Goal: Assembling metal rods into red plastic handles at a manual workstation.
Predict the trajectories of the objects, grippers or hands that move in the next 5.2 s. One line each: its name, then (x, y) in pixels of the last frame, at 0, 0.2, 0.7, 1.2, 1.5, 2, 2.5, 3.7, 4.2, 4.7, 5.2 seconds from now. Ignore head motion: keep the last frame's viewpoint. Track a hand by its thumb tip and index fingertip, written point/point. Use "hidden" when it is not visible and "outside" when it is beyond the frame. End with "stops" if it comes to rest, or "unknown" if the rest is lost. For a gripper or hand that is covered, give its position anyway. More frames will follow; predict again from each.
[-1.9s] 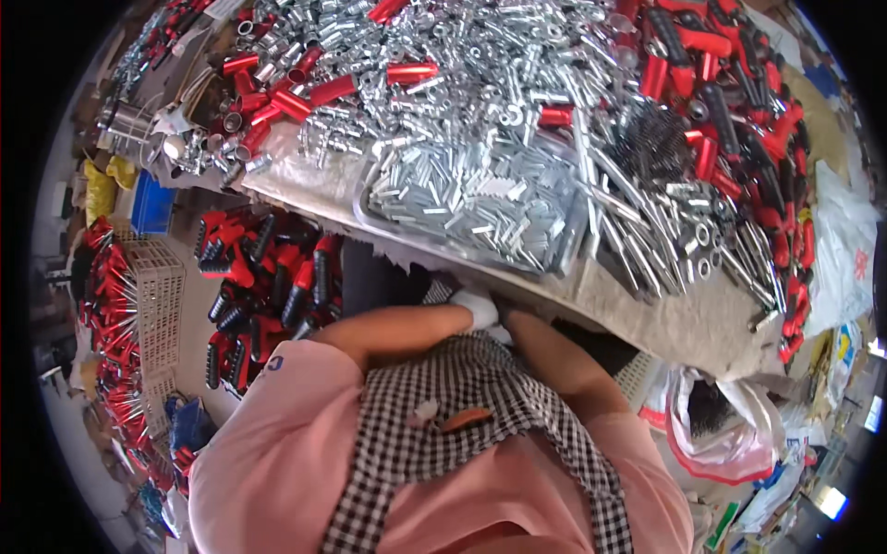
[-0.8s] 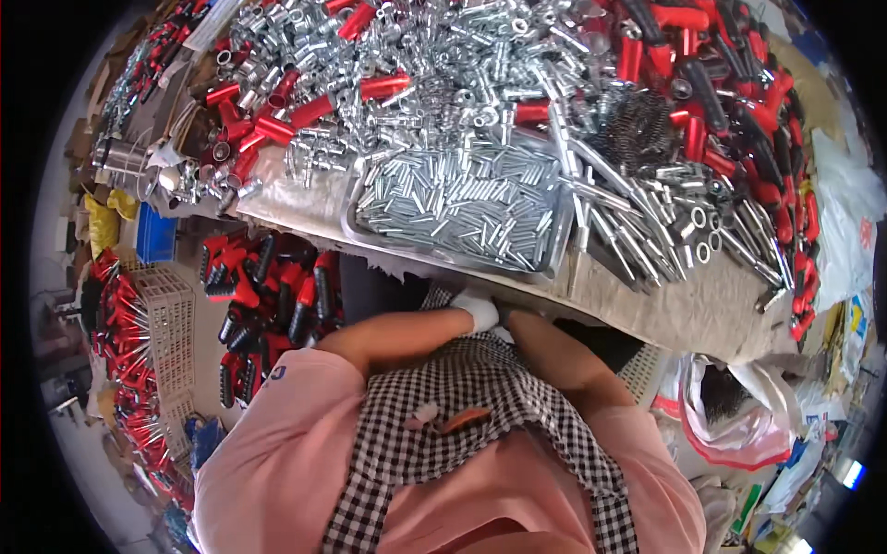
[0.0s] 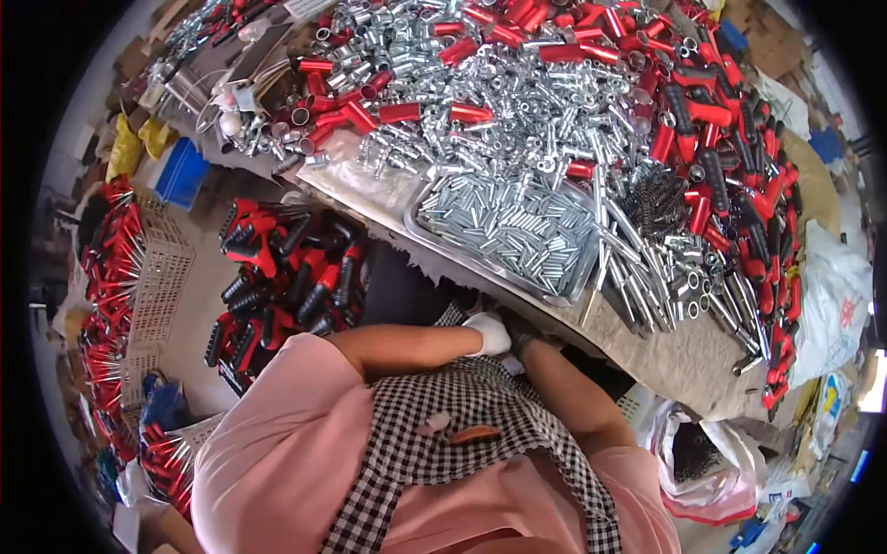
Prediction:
assembled red-handled tool with steel barrel: hidden hidden hidden (518, 366) (443, 390) (341, 350) (246, 327) hidden hidden hidden hidden
left hand: (507, 344)/(503, 332) (501, 342)/(502, 331) (503, 338)/(500, 328) (485, 321)/(502, 338) (369, 306)/(383, 320) (289, 310)/(308, 312) (257, 330)/(266, 315) (300, 299)/(316, 270) (291, 304)/(308, 272) (300, 289)/(306, 278) (496, 323)/(505, 305)

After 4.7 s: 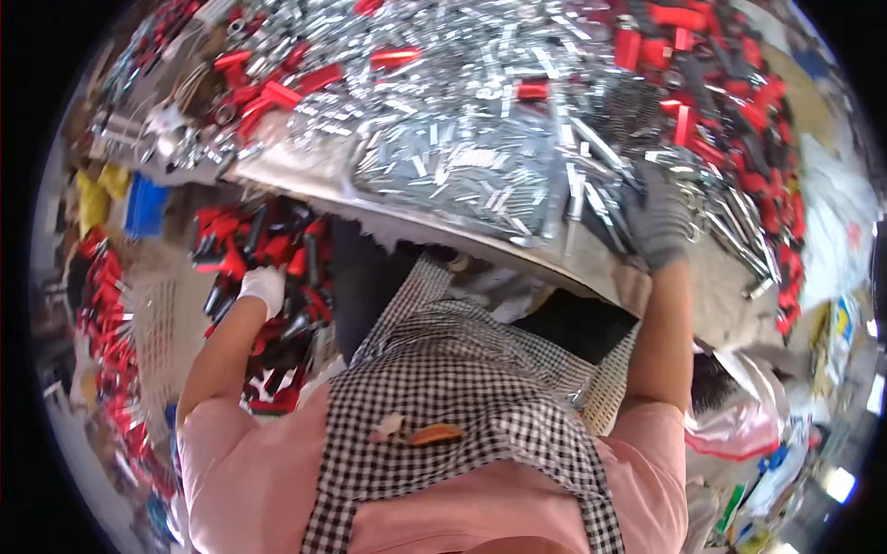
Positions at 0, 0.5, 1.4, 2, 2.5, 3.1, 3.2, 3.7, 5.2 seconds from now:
steel rod: hidden hidden (541, 218) (576, 180) (579, 213) (502, 311) (490, 300) (550, 271) (632, 247)
short steel fitting: hidden hidden hidden hidden hidden (461, 291) (457, 276) (506, 224) (615, 206)
left hand: (275, 291)/(279, 279) (465, 289)/(471, 268) (538, 208)/(545, 148) (566, 157)/(612, 59) outside (482, 326)/(482, 287) (476, 322)/(471, 286) (501, 69)/(486, 54) (701, 229)/(730, 187)
right hand: (629, 193)/(640, 166) (582, 175)/(591, 149) (527, 262)/(526, 217) (572, 226)/(576, 181) (574, 250)/(575, 218) (472, 367)/(499, 233) (464, 356)/(487, 241) (557, 303)/(538, 255) (615, 258)/(623, 232)

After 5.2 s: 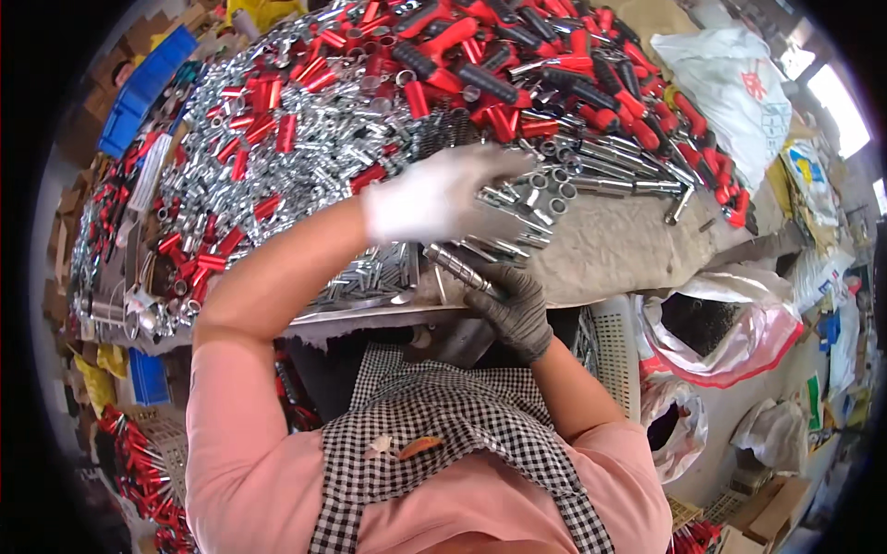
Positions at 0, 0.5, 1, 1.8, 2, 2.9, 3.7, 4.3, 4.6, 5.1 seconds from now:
steel rod: (478, 281) (484, 293) (458, 330) hidden hidden hidden hidden hidden hidden hidden
short steel fitting: (443, 259) (449, 278) (416, 317) hidden hidden hidden hidden hidden hidden hidden
chrome outer tube: hidden (615, 179) (337, 300) (359, 395) (374, 370) (385, 377) (389, 395) (380, 386) (379, 347) (385, 304)
left hand: (507, 233)/(526, 174) (602, 176)/(602, 166) (286, 289)/(306, 282) (342, 374)/(352, 384) (353, 330)/(352, 330) (355, 361)/(360, 358) (369, 408)/(365, 388) (368, 405)/(360, 376) (331, 336)/(337, 288) (262, 127)/(247, 112)
right hand: (464, 299)/(466, 273) (469, 301)/(473, 280) (452, 351)/(454, 324) (367, 424)/(368, 388) (376, 400)/(377, 373) (395, 402)/(390, 370) (387, 413)/(387, 378) (390, 394)/(385, 366) (405, 374)/(383, 335) (403, 357)/(395, 323)

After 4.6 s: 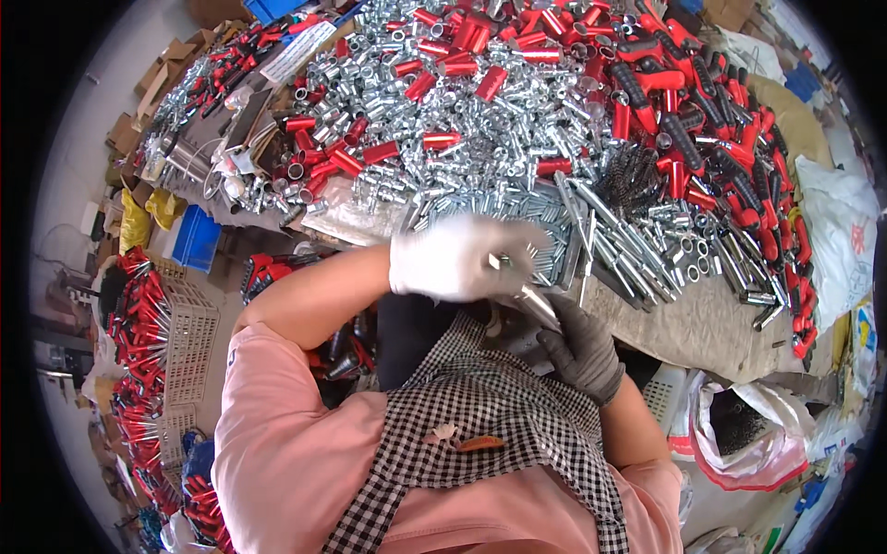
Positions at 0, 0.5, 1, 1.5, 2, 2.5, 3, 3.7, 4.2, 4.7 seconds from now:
chrome outer tube: (534, 302) (567, 267) (492, 308) (474, 323) (494, 306) (499, 301) (467, 323) (477, 344) (456, 345) hidden
red metal sleeve: hidden (493, 34) (456, 253) (465, 267) (471, 254) (474, 252) (468, 279) (506, 282) (485, 279) (489, 286)
left hand: (508, 271)/(540, 230) (501, 49)/(483, 28) (450, 255)/(461, 217) (441, 224)/(487, 233) (478, 277)/(474, 214) (484, 279)/(478, 219) (454, 248)/(490, 247) (509, 312)/(516, 314) (494, 309)/(495, 313) (494, 318)/(489, 315)
right hand: (545, 337)/(543, 293) (570, 320)/(561, 287) (509, 352)/(492, 325) (470, 348)/(458, 326) (504, 327)/(487, 311) (507, 319)/(488, 310) (476, 339)/(459, 316) (671, 195)/(667, 183) (678, 188)/(679, 188) (667, 177)/(657, 191)

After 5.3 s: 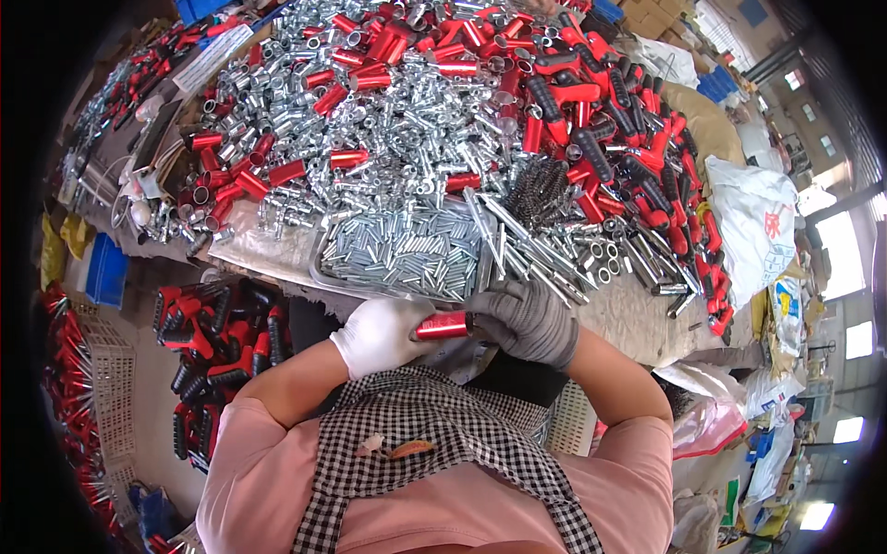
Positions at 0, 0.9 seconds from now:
red metal sleeve: (442, 325) (414, 331)
red and black plastic handle: (647, 187) (631, 165)
left hand: (434, 344)/(424, 319) (416, 356)/(408, 333)
right hand: (479, 325)/(471, 304) (611, 165)/(615, 160)

